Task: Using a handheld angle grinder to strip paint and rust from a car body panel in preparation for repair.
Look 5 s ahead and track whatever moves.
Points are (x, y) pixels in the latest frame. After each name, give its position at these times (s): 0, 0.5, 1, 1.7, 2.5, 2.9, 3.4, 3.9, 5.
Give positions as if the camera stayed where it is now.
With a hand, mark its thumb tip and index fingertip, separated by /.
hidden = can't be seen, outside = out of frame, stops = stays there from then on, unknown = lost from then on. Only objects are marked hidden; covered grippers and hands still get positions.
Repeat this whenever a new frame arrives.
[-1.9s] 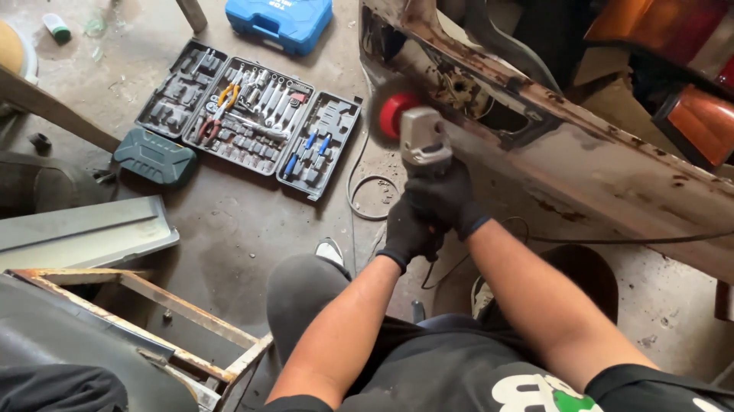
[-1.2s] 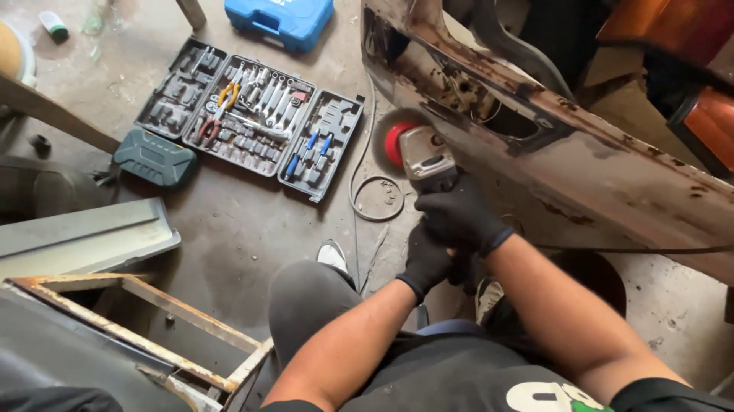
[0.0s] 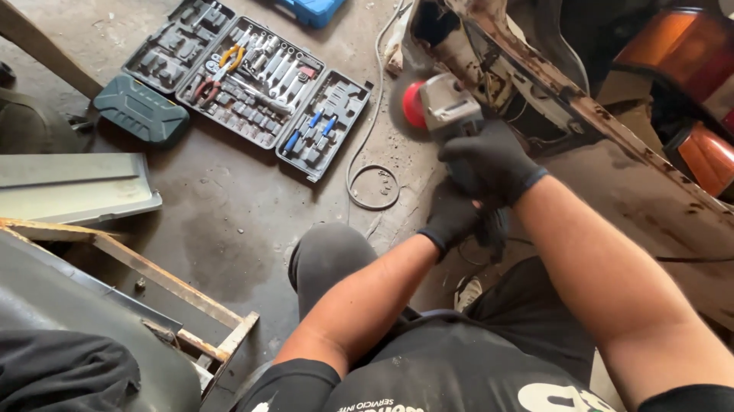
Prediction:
angle grinder with red backing pad: (456, 126) (435, 112) (475, 171) (444, 136) (470, 131) (430, 161) (454, 108) (422, 121) (429, 116)
left hand: (481, 207)/(471, 186) (468, 194)/(461, 174) (513, 236)/(507, 212) (480, 215)/(478, 193) (488, 213)/(491, 190) (474, 220)/(465, 205) (473, 186)/(462, 169) (460, 191)/(443, 172) unknown
right hand: (439, 161)/(445, 139) (424, 144)/(429, 125) (461, 197)/(467, 193) (418, 169)/(427, 151) (440, 155)/(451, 141) (417, 192)/(426, 176) (423, 141)/(444, 129) (402, 154)/(414, 136) (397, 149)/(415, 131)

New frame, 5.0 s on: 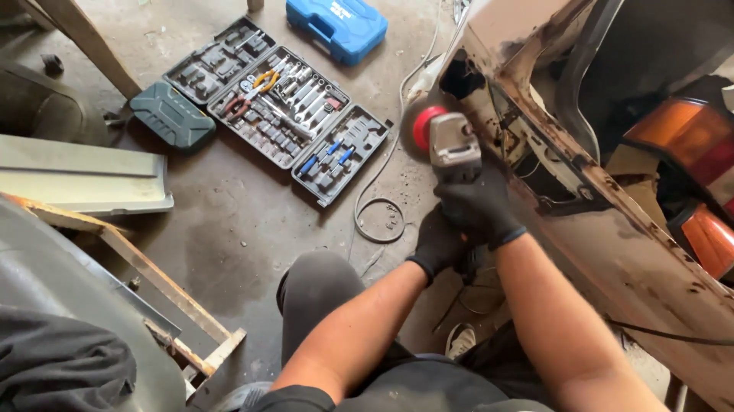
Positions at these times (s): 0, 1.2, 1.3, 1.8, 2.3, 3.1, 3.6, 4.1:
angle grinder with red backing pad: (456, 164) (463, 154) (461, 157) (454, 183) (462, 159) (444, 142) (445, 133) (456, 133)
right hand: (423, 187)/(441, 174) (433, 178)/(451, 163) (434, 185)/(448, 170) (437, 211)/(449, 192) (435, 186)/(449, 168) (418, 161)/(438, 156) (419, 158)/(440, 152) (436, 146)/(447, 144)

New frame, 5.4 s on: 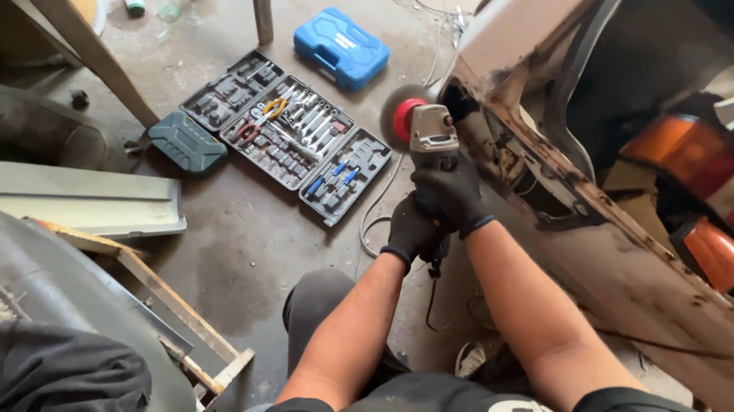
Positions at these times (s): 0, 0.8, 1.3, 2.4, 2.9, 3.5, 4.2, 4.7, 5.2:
angle grinder with red backing pad: (435, 151) (442, 149) (452, 160) (433, 227) (495, 204) (540, 239) (552, 307) (452, 278) (433, 276)
left hand: (445, 226)/(427, 203) (458, 224)/(443, 202) (463, 237)/(448, 211) (501, 313)/(507, 300) (519, 291)/(531, 291) (515, 284)/(501, 281) (497, 362)/(491, 323) (478, 385)/(469, 357) (453, 395)/(451, 369)
right hand: (407, 176)/(425, 159) (416, 174)/(433, 160) (421, 184)/(440, 175) (409, 255)/(427, 253) (498, 250)/(493, 226) (517, 284)/(529, 236) (517, 335)/(531, 305) (435, 320)/(445, 290) (427, 314)/(459, 282)

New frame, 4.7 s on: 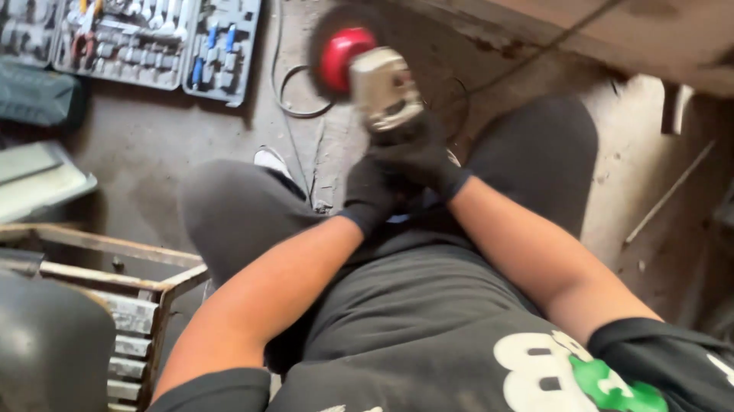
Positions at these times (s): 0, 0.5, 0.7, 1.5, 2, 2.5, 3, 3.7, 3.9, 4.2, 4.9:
angle grinder with red backing pad: (390, 111) (357, 118) (357, 117) (357, 112) (364, 116) (406, 98) (511, 63) (507, 63) (506, 64) (507, 66) (515, 67)
left hand: (457, 206)/(445, 184) (438, 225)/(433, 202) (394, 223)/(393, 201) (365, 232)/(363, 206) (402, 196)/(395, 166) (407, 194)/(396, 159) (458, 161)/(453, 110) (460, 160)/(447, 112) (458, 159)/(444, 113) (461, 166)/(452, 123) (467, 164)/(459, 117)
right hand: (385, 164)/(384, 127) (353, 162)/(378, 110) (362, 156)/(386, 107) (363, 153)/(383, 109) (357, 157)/(381, 120) (390, 145)/(414, 113) (466, 102)/(496, 72) (472, 100)/(496, 63) (472, 98)/(495, 71) (470, 99)/(484, 77) (471, 98)/(487, 72)

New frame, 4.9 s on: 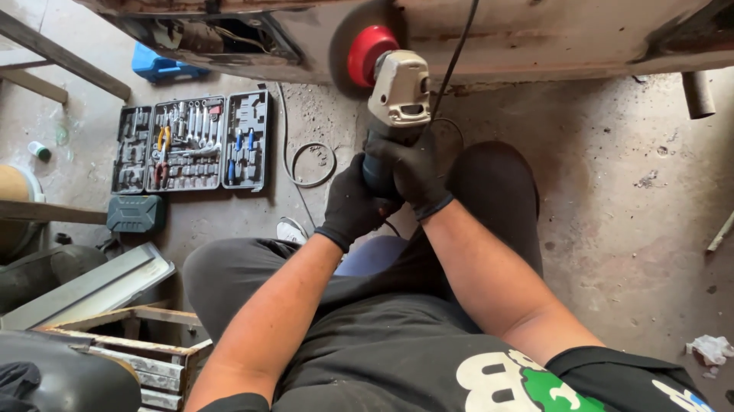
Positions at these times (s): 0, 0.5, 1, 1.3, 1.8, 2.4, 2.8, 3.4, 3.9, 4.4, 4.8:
angle grinder with red backing pad: (397, 111) (403, 112) (400, 112) (402, 115) (382, 107) (382, 105) (396, 107) (394, 104) (331, 92) (341, 91) (361, 94)
left hand: (393, 199)/(374, 162) (391, 203)/(375, 162) (393, 204)/(375, 164) (389, 205)/(375, 166) (384, 201)/(369, 164) (383, 198)/(366, 166) (389, 203)/(369, 160) (393, 202)/(373, 161) (357, 181)/(336, 157) (357, 181)/(337, 151) (366, 187)/(348, 152)
right hand: (357, 147)/(377, 122) (367, 144)/(382, 124) (365, 138)/(379, 130) (370, 133)/(384, 127) (356, 138)/(368, 115) (347, 139)/(369, 115) (357, 131)/(371, 124) (358, 134)/(383, 116) (304, 139)/(320, 109) (320, 144)/(325, 113) (328, 136)/(344, 118)

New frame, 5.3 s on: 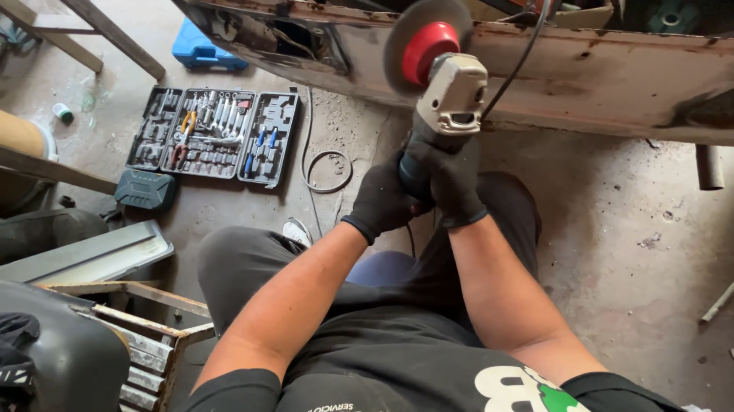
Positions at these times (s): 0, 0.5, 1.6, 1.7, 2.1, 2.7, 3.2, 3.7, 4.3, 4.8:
angle grinder with red backing pad: (446, 117) (370, 110) (623, 153) (657, 152) (692, 187) (577, 189) (450, 141) (458, 130) (464, 143) (463, 142)
black power cord: (512, 78) (512, 78) (512, 78) (512, 78) (406, 143) (342, 162) (300, 90) stops
left hand: (421, 204)/(411, 146) (376, 195)/(361, 170) (531, 248)/(545, 173) (546, 246)/(555, 184) (455, 88)/(420, 33) (312, 35)/(297, 25) (446, 233)/(428, 198) (449, 221)/(427, 178) (448, 228)/(433, 184) (447, 222)/(433, 189)
right hand: (396, 145)/(415, 137) (353, 150)/(361, 123) (572, 187)/(606, 157) (601, 191)/(641, 158) (636, 213)/(680, 171) (534, 226)/(556, 174) (423, 176)/(448, 166) (426, 165)/(444, 148) (431, 179)/(445, 163) (431, 178)/(448, 153)

